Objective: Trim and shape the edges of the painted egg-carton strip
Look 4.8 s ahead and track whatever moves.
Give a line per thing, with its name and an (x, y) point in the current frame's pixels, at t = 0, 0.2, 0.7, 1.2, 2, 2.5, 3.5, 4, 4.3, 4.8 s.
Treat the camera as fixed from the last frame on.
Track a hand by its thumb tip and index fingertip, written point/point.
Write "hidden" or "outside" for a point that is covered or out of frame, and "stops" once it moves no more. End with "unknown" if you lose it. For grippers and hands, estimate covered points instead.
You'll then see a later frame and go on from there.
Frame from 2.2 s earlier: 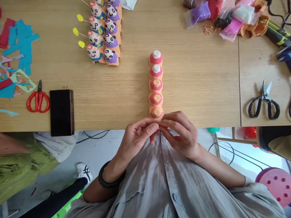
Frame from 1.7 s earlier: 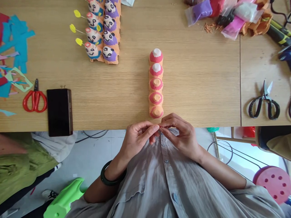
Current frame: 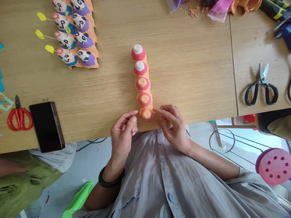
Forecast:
orange egg-carton strip with pink and white cups: (143, 84) (143, 84) (143, 84) (135, 91) (119, 98) (116, 97) (128, 97) (125, 92) (129, 90) (125, 92)
left hand: (136, 117)/(136, 112) (140, 120)/(136, 110) (140, 120)/(142, 116) (142, 115)/(134, 130) (139, 135)/(136, 138) (140, 129)/(136, 136) (145, 129)/(141, 135) (142, 126)/(136, 133) (141, 124)/(134, 133) (139, 124)/(132, 134)
right hand: (162, 117)/(150, 110) (162, 117)/(150, 110) (161, 119)/(148, 111) (163, 121)/(149, 116) (149, 128)/(149, 134) (155, 124)/(152, 134) (149, 126)/(152, 133) (154, 125)/(152, 132) (152, 131)/(152, 132) (151, 127)/(150, 132)

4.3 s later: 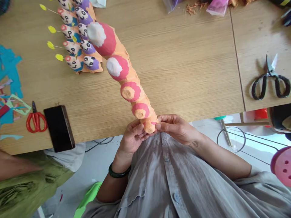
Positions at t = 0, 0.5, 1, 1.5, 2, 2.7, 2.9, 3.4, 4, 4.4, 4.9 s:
orange egg-carton strip with pink and white cups: (130, 90) (127, 92) (131, 94) (139, 98) (134, 94) (144, 80) stops
small bit of pink clay: hidden hidden hidden hidden hidden hidden hidden hidden (151, 127) (152, 128) (159, 110)
left hand: (144, 122)/(138, 131) (142, 122)/(136, 133) (145, 125)/(142, 134) (149, 130)/(146, 135) (150, 125)/(143, 133) (130, 110)/(146, 111) (129, 115)/(143, 112) (131, 122)/(149, 117) (150, 129)/(152, 130) (150, 127)/(152, 132) (139, 114)/(139, 111)
right hand: (154, 128)/(155, 130) (154, 125)/(153, 130) (155, 127)/(157, 131) (155, 129)/(153, 132) (162, 120)/(159, 126) (165, 114)/(162, 112) (163, 118)/(157, 118) (147, 130)/(144, 129) (151, 127)/(153, 129) (151, 129)/(152, 128) (159, 111)/(160, 112)

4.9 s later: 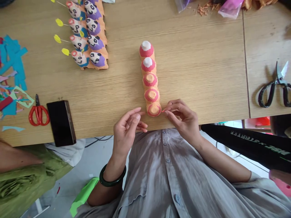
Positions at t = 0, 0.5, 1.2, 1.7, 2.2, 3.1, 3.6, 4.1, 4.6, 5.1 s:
orange egg-carton strip with pink and white cups: (150, 80) (151, 87) (153, 90) (154, 93) (146, 95) (126, 108) (128, 119) (136, 112) (143, 111) (149, 104)
left hand: (142, 114)/(142, 111) (150, 112)/(150, 117) (155, 120)/(154, 124) (157, 121)/(155, 125) (155, 122)/(151, 125) (153, 134)/(153, 132) (154, 142)/(154, 138) (154, 140)/(154, 140) (163, 135)/(158, 138) (162, 131)/(158, 134)
right hand: (163, 112)/(164, 114) (163, 114)/(163, 116) (159, 120)/(159, 122) (158, 123)/(157, 125) (163, 117)/(162, 120) (155, 137)/(156, 128) (154, 145)/(155, 139) (158, 140)/(159, 139) (165, 139)/(164, 146) (166, 130)/(164, 140)

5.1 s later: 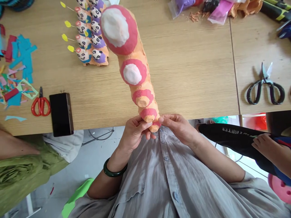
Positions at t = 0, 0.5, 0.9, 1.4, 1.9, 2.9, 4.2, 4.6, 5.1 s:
orange egg-carton strip with pink and white cups: (142, 94) (134, 99) (142, 99) (145, 96) (143, 98) (140, 97) (144, 97) (135, 104) (139, 101)
right hand: (157, 117)/(155, 129) (156, 115)/(157, 128) (157, 111)/(156, 129) (159, 112)/(157, 125) (158, 112)/(157, 126) (157, 118)/(157, 130) (158, 121)/(157, 130) (156, 122)/(157, 133) (153, 122)/(155, 132)

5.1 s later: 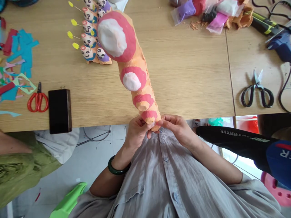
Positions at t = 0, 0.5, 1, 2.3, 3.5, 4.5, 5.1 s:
orange egg-carton strip with pink and white cups: (143, 99) (143, 99) (142, 98) (149, 98) (149, 92) (135, 97) (134, 100)
left hand: (156, 120)/(152, 126) (154, 124)/(156, 125) (155, 122)/(156, 123) (154, 120)/(155, 125) (152, 122)/(156, 125) (150, 113)/(150, 120) (151, 114)/(147, 122)
right hand: (157, 119)/(157, 130) (156, 119)/(160, 128) (160, 114)/(160, 125) (160, 121)/(157, 127) (164, 116)/(161, 124) (154, 109)/(157, 119) (152, 107)/(153, 121)

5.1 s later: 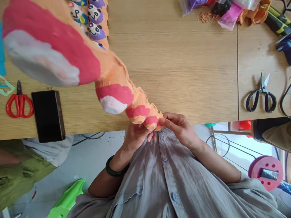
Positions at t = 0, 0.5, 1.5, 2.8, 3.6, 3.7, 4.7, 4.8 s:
orange egg-carton strip with pink and white cups: (137, 108) (149, 85) outside (169, 17) outside outside (170, 21) (172, 22)
left hand: (157, 123)/(151, 130) (163, 117)/(158, 116) (178, 52)/(179, 50) (182, 56)/(174, 67) (190, 58)/(183, 60) (190, 55)/(184, 60) (181, 56)/(172, 69) (180, 57)/(172, 69)
right hand: (159, 118)/(159, 131) (164, 112)/(164, 120) (196, 42)/(185, 55) (190, 49)/(182, 62) (194, 45)/(189, 56) (194, 45)/(189, 56) (189, 51)/(182, 61) (188, 52)/(181, 62)

